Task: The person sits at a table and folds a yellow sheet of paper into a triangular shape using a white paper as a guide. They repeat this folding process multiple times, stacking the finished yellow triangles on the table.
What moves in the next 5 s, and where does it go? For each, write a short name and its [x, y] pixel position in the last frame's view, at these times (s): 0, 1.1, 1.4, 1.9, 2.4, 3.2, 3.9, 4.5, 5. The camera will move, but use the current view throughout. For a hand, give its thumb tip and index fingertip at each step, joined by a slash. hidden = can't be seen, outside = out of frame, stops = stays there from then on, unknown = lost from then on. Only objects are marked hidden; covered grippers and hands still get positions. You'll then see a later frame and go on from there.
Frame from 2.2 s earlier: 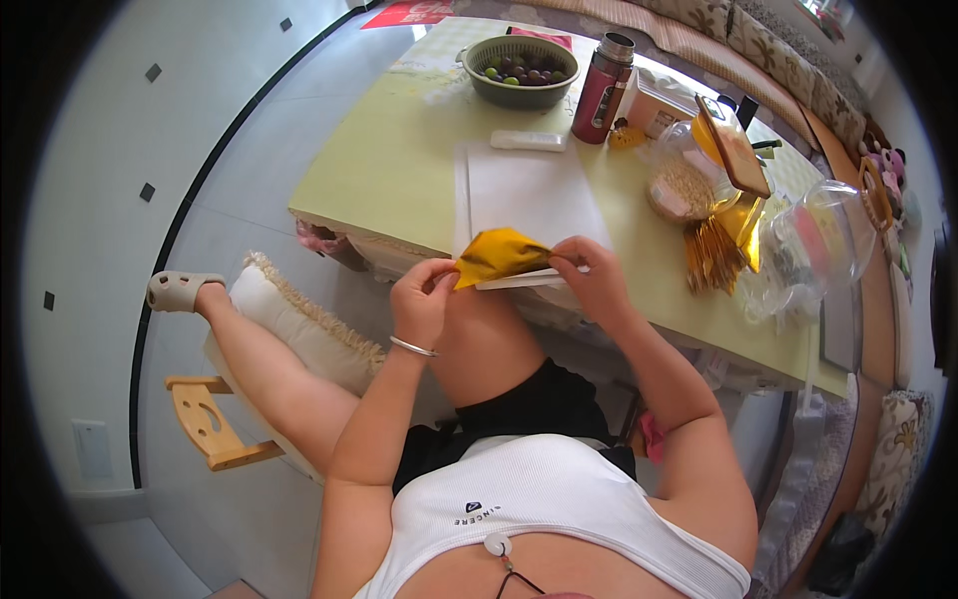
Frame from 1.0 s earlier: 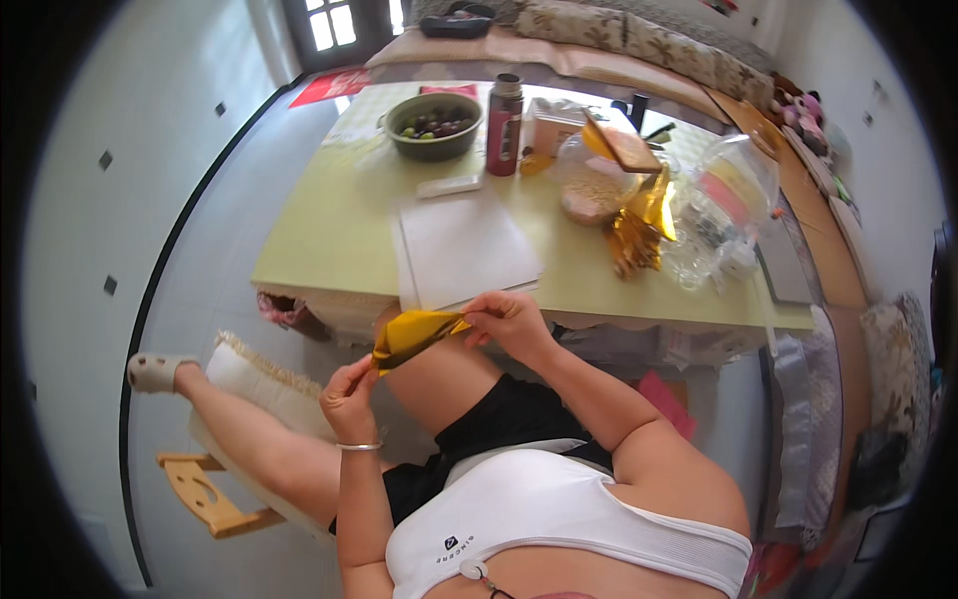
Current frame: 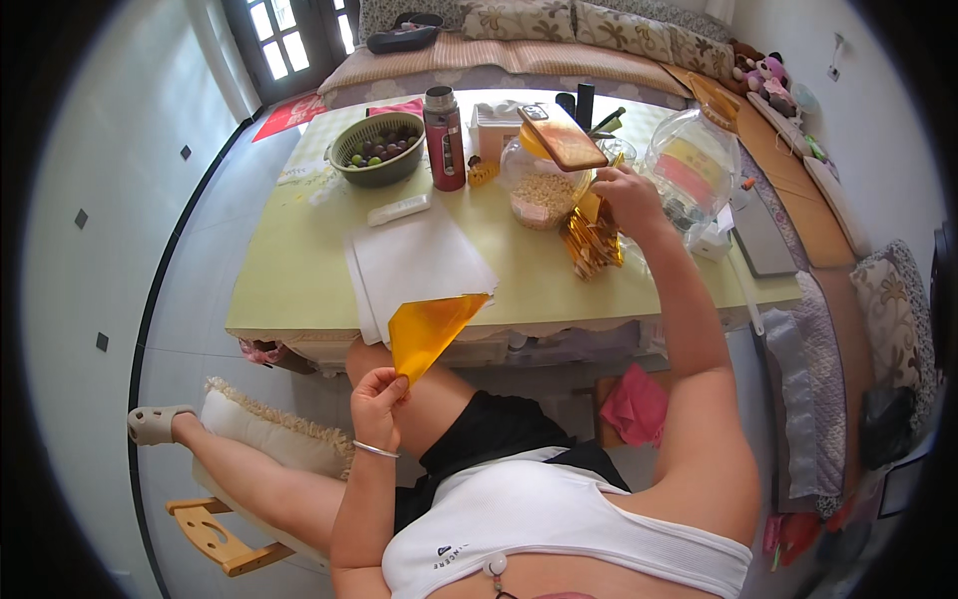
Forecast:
folded gold paper triangle: [427, 331] [440, 326] [410, 304] [411, 302] [393, 318] [399, 331] [431, 333] [434, 359] [427, 357]
folded gold paper triangle: [596, 207] [603, 203] [611, 214] [477, 320] [451, 337] [444, 335] [434, 339] [427, 345] [423, 355]
left hand: [401, 376]/[396, 372] [417, 371]/[414, 366] [396, 351]/[392, 347] [407, 342]/[409, 342] [405, 374]/[401, 370] [412, 384]/[406, 380] [438, 390]/[437, 388] [418, 401]/[410, 397] [415, 404]/[411, 402]
right hand: [609, 194]/[597, 190] [619, 217]/[606, 207] [632, 230]/[615, 210] [507, 318]/[493, 285] [469, 322]/[463, 303] [459, 310]/[449, 310] [461, 313]/[440, 309] [477, 304]/[455, 313] [468, 310]/[446, 313]

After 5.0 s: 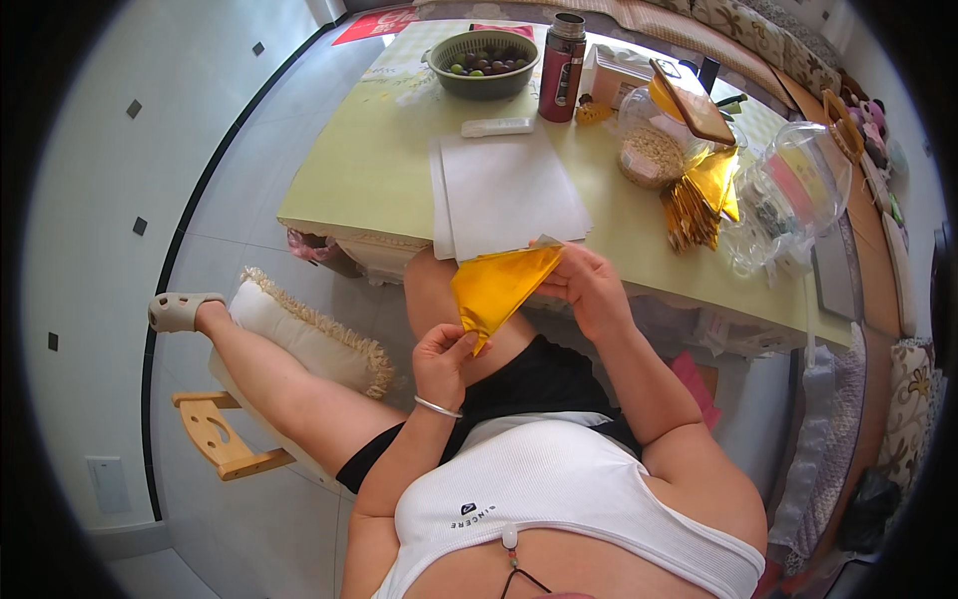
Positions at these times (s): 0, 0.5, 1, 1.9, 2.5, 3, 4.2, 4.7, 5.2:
folded gold paper triangle: [500, 288] [508, 291] [668, 225] [699, 182] [704, 180] [705, 184] hidden hidden hidden
folded gold paper triangle: [504, 285] [513, 288] [673, 223] [701, 184] [705, 182] [706, 186] hidden hidden hidden
left hand: [471, 334]/[467, 331] [489, 337]/[486, 329] [520, 326]/[522, 314] [458, 339]/[462, 334] [463, 344]/[467, 339] [465, 347]/[469, 341] [420, 265]/[426, 261] [435, 234]/[455, 203] [437, 234]/[466, 215]
right hand: [561, 248]/[534, 245] [554, 254]/[542, 242] [675, 230]/[684, 209] [722, 169]/[722, 167] [705, 195]/[701, 195] [707, 203]/[705, 196] [567, 241]/[561, 232] [570, 220]/[567, 216] [568, 218]/[565, 214]

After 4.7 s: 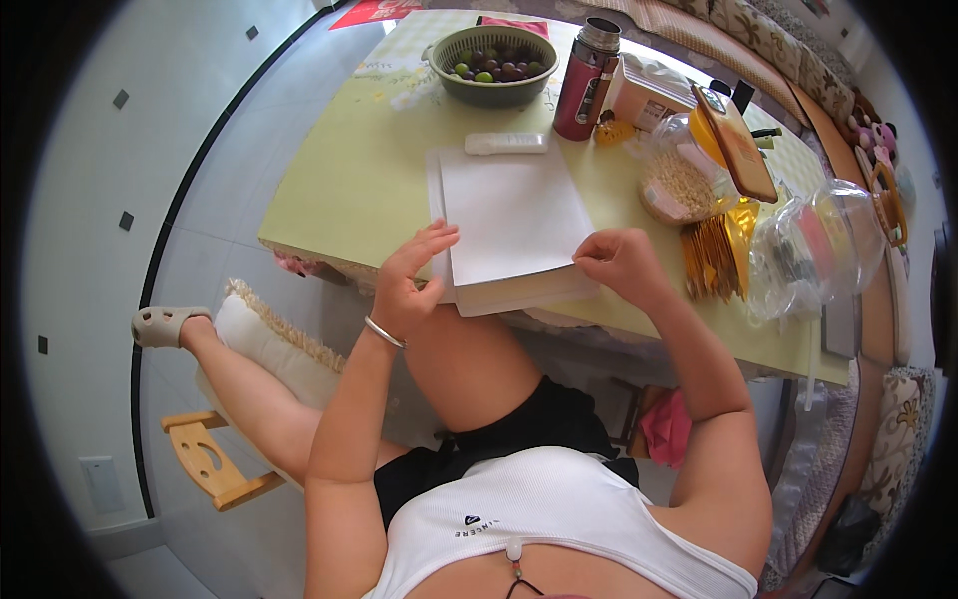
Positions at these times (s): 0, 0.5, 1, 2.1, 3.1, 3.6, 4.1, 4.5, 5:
left hand: [432, 275]/[456, 240] [435, 272]/[467, 250] [463, 247]/[457, 242] [452, 231]/[442, 239] [469, 268]/[453, 216] [455, 215]/[447, 195] [451, 208]/[449, 211] [452, 214]/[450, 223] [459, 230]/[443, 236]
right hand: [582, 261]/[579, 256] [581, 261]/[579, 256] [573, 230]/[573, 226] [565, 208]/[582, 218] [564, 253]/[575, 208] [557, 210]/[574, 178] [570, 189]/[565, 194] [571, 195]/[571, 204] [574, 208]/[575, 212]

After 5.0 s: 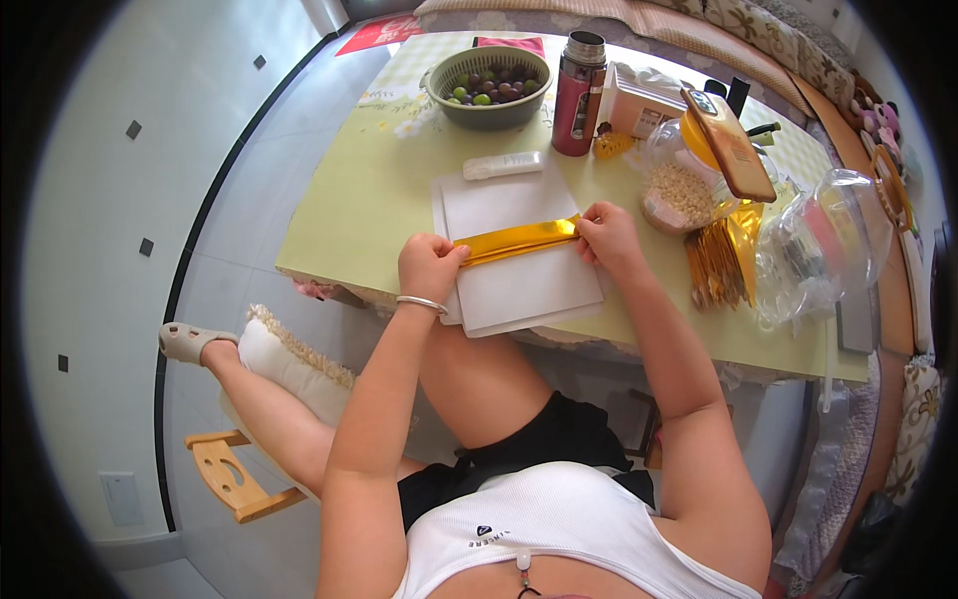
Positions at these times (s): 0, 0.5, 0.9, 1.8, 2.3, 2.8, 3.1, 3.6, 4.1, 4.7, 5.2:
gold paper sheet with white back: [515, 237] [518, 243] [514, 243] [512, 244] [508, 259] [513, 261] [524, 261] [514, 264] [517, 270] [514, 258] [511, 259]
left hand: [465, 252]/[450, 258] [465, 261]/[458, 245] [471, 267]/[501, 243] [512, 293]/[470, 249] [487, 281]/[456, 244] [492, 239]/[495, 222] [519, 282]/[504, 265] [500, 348]/[509, 328] [476, 294]/[471, 291] [508, 289]/[504, 258] [538, 317]/[520, 263]
right hand: [577, 223]/[578, 227] [578, 230]/[585, 227] [524, 289]/[529, 232] [549, 279]/[560, 227] [546, 293]/[561, 266] [565, 361]/[542, 294] [596, 339]/[577, 277] [571, 331]/[566, 318] [559, 270]/[567, 269] [554, 250]/[568, 248] [555, 246]/[568, 236]

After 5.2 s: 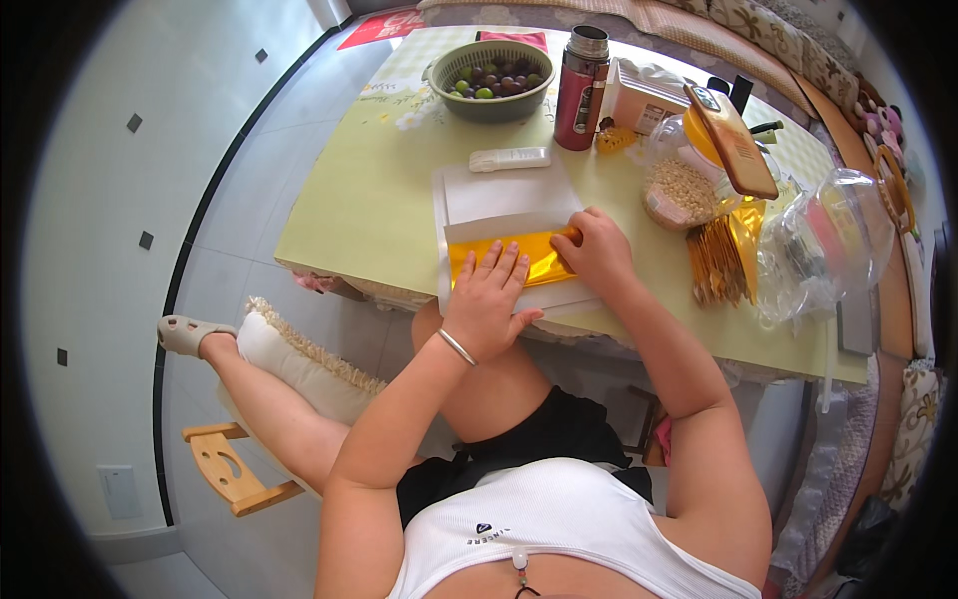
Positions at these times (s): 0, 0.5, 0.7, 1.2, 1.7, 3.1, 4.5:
gold paper sheet with white back: [513, 252] [518, 256] [519, 255] [516, 258] [506, 252] [518, 267] [516, 271]
left hand: [540, 311]/[523, 256] [524, 343]/[500, 264] [494, 321]/[470, 247] [525, 317]/[526, 300] [529, 281]/[518, 290] [491, 292]/[493, 276] [496, 308]/[490, 294]
right hand: [558, 240]/[571, 230] [547, 319]/[553, 250] [562, 317]/[564, 264] [572, 307]/[568, 290] [558, 275]/[558, 249] [525, 298]/[537, 293] [531, 291]/[516, 265]

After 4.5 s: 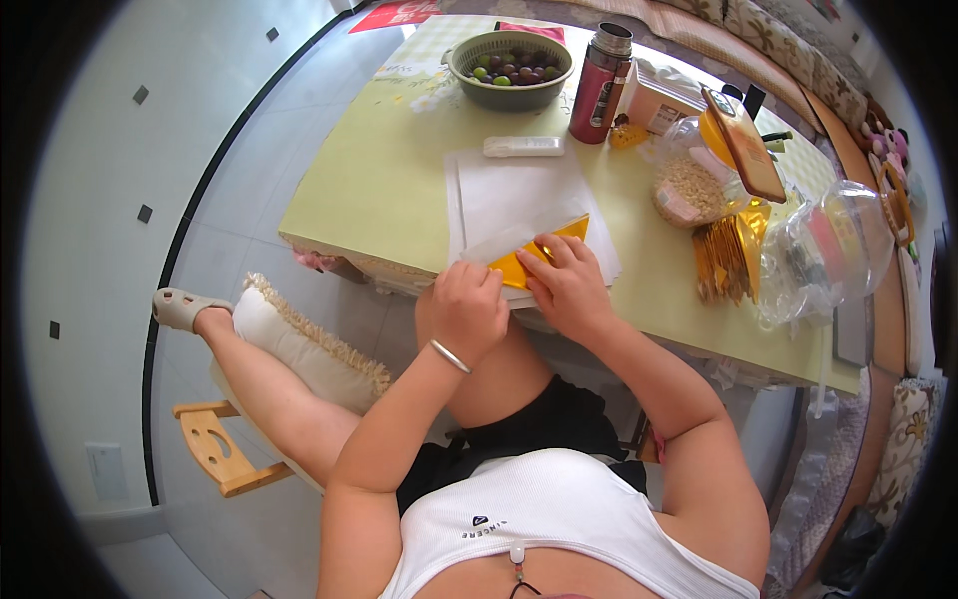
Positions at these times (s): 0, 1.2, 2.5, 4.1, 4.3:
gold paper sheet with white back: [524, 256] [536, 263] [453, 299] [348, 418] [349, 416]
left hand: [501, 292]/[497, 278] [519, 323]/[556, 280] [406, 342]/[397, 336] [330, 456]/[320, 446] [328, 456]/[319, 446]
right hand: [537, 277]/[524, 250] [562, 278]/[554, 223] [520, 288]/[522, 273] [414, 404]/[399, 391] [415, 395]/[401, 388]

